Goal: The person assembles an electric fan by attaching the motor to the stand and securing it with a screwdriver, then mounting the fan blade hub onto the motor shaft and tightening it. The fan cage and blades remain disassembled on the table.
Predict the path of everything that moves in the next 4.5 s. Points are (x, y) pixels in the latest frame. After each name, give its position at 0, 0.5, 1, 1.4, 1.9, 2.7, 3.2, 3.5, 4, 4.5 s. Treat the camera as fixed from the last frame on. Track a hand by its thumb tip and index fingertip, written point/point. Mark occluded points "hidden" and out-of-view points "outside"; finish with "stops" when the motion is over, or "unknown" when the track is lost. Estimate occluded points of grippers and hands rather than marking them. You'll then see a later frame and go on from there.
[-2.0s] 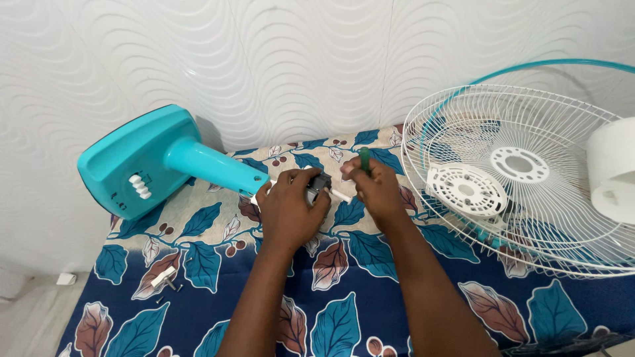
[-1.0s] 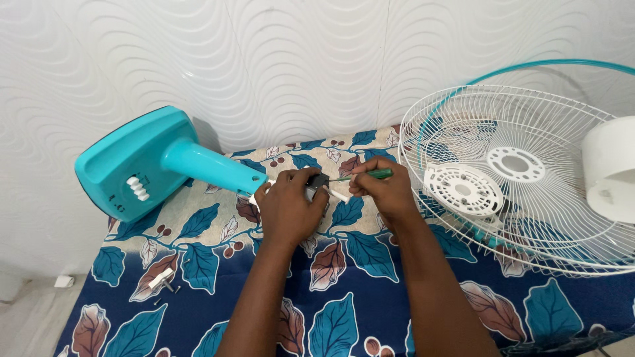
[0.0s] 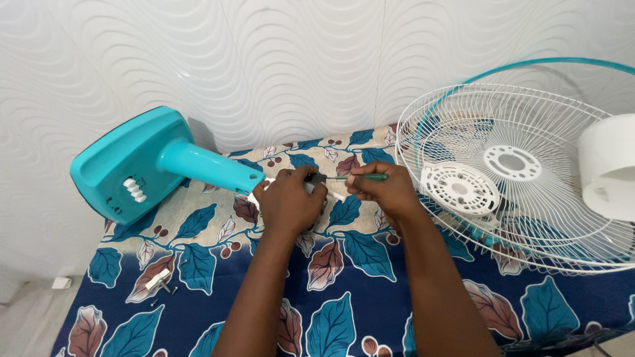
green-handled screwdriver: (358, 178) (353, 181) (347, 184) (345, 184) (334, 183) hidden hidden (357, 227) stops
grey metal fan motor: (311, 187) (310, 187) (308, 186) (309, 185) (309, 186) (308, 187) (308, 186) (309, 187) (312, 186) (304, 204)
left hand: (322, 187)/(312, 171) (322, 184)/(313, 170) (319, 186)/(310, 171) (318, 185)/(309, 170) (318, 186)/(309, 170) (319, 186)/(309, 170) (318, 186)/(308, 170) (320, 184)/(309, 171) (323, 180)/(309, 172) (414, 188)/(414, 171)
right hand: (351, 180)/(352, 174) (346, 184)/(348, 178) (336, 187)/(347, 182) (334, 189)/(352, 187) (334, 179)/(343, 185) (332, 182)/(338, 176) (340, 185)/(351, 188) (344, 196)/(353, 193) (348, 189)/(355, 189) (344, 188)/(351, 178)

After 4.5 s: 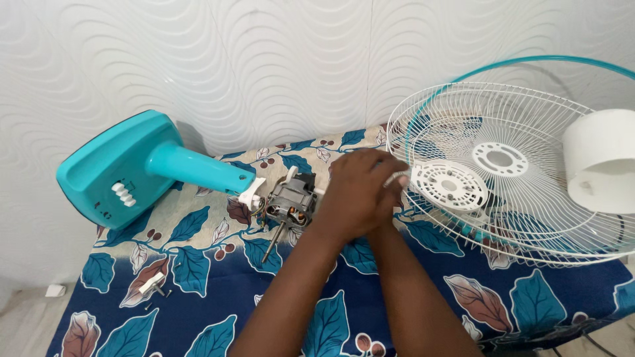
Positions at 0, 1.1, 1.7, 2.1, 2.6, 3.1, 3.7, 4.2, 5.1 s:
round white slotted motor plate: (449, 185) (449, 185) (453, 195) (450, 195) (454, 198) (431, 159) (323, 188) (320, 190) (321, 207)
grey metal fan motor: (292, 200) (292, 200) (292, 200) (292, 200) (292, 200) (292, 200) (292, 200) (292, 200) (303, 182)
turquoise fan stand: (140, 169) (140, 169) (140, 169) (140, 169) (140, 169) (140, 169) (140, 169) (137, 170) (161, 166)
left hand: (402, 186)/(402, 169) (425, 200)/(424, 191) (417, 175)/(422, 171) (416, 184)/(421, 170) (427, 189)/(428, 171) (400, 159)/(391, 138) (288, 190)/(295, 177) (243, 187)/(235, 195) (284, 201)/(263, 187)
right hand: (336, 188)/(342, 178) (349, 182)/(364, 159) (378, 235)/(376, 240) (456, 185)/(489, 165) (456, 199)/(490, 175) (442, 154)/(459, 132) (342, 197)/(344, 184) (341, 200)/(343, 183) (345, 192)/(350, 176)

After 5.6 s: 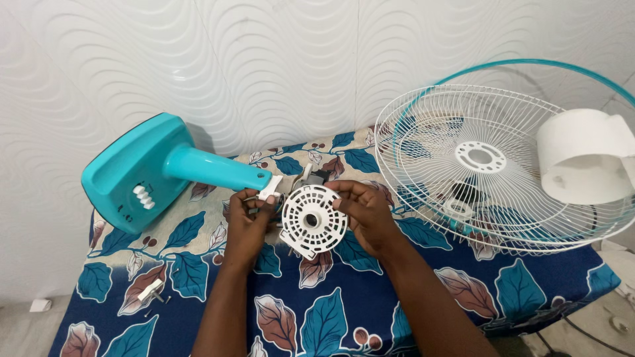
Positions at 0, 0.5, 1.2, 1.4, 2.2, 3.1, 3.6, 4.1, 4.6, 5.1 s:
round white slotted motor plate: (313, 220) (304, 247) (292, 247) (290, 247) (279, 235) (292, 229) (300, 206) (310, 191) stops
grey metal fan motor: (306, 185) (310, 192) (310, 195) (310, 195) (310, 196) (310, 188) (319, 181) hidden hidden hidden
left hand: (272, 200)/(258, 192) (269, 200)/(258, 193) (251, 195)/(257, 195) (255, 209)/(258, 192) (263, 225)/(254, 213) (273, 206)/(266, 199) (282, 187)/(268, 183) (318, 218)/(295, 170) (307, 202)/(300, 172) (312, 200)/(299, 175)
right hand: (335, 203)/(327, 188) (327, 231)/(313, 211) (309, 255)/(313, 249) (306, 255)/(307, 252) (313, 224)/(329, 183) (314, 205)/(329, 185) (323, 209)/(329, 184) (329, 196)/(328, 187) (350, 174)/(329, 189) (340, 179)/(324, 192)

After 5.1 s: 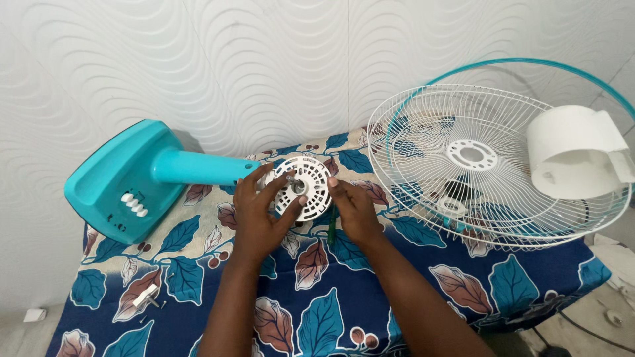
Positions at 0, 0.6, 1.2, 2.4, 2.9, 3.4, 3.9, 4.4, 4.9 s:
left hand: (306, 201)/(292, 177) (305, 206)/(294, 186) (307, 207)/(296, 185) (217, 237)/(209, 231) (179, 266)/(175, 267) (305, 216)/(303, 213) (310, 209)/(309, 206) (317, 203)/(315, 197) (317, 204)/(315, 194)
right hand: (333, 179)/(318, 193) (332, 180)/(321, 198) (328, 185)/(321, 200) (317, 191)/(318, 190) (318, 189)/(322, 187) (317, 191)/(320, 189) (319, 196)/(319, 189) (326, 197)/(319, 190) (326, 193)/(320, 188)

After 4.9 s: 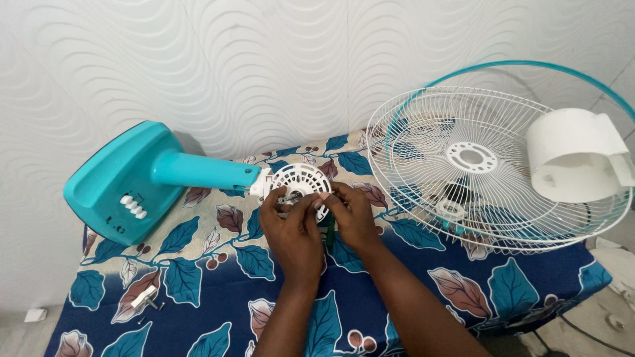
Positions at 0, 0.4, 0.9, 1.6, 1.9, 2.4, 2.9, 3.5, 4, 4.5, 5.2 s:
round white slotted motor plate: (300, 193) (300, 193) (301, 193) (301, 192) (303, 192) (305, 190) (299, 191) (297, 208) (296, 207) (295, 188) (295, 182)
grey metal fan motor: hidden hidden hidden hidden hidden hidden hidden (323, 188) (324, 186) (315, 200) (303, 219)
left hand: (315, 205)/(313, 196) (315, 205)/(314, 195) (315, 205)/(311, 198) (316, 203)/(312, 191) (310, 197)/(309, 191) (309, 197)/(310, 189) (309, 202)/(314, 192) (337, 273)/(331, 262) (328, 266)/(320, 259) (297, 215)/(291, 204) (299, 198)/(290, 195)
right hand: (324, 195)/(319, 190) (325, 196)/(320, 190) (326, 195)/(320, 192) (328, 192)/(321, 195) (327, 192)/(324, 188) (327, 188)/(322, 191) (320, 190)/(321, 189) (317, 191)/(324, 190) (317, 192)/(322, 193) (332, 205)/(317, 184) (308, 213)/(326, 178)

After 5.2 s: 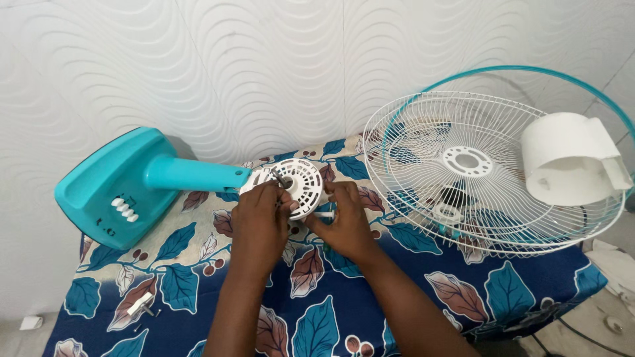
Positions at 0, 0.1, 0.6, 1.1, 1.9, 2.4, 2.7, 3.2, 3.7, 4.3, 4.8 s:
left hand: (295, 204)/(286, 200) (293, 203)/(284, 200) (291, 205)/(280, 200) (293, 204)/(283, 198) (294, 194)/(302, 181) (299, 193)/(311, 185) (299, 200)/(311, 183) (299, 189)/(307, 184) (295, 199)/(303, 181) (298, 207)/(306, 164) (300, 198)/(286, 159)
right hand: (305, 218)/(322, 183) (301, 217)/(320, 172) (303, 218)/(309, 177) (303, 217)/(310, 183) stops

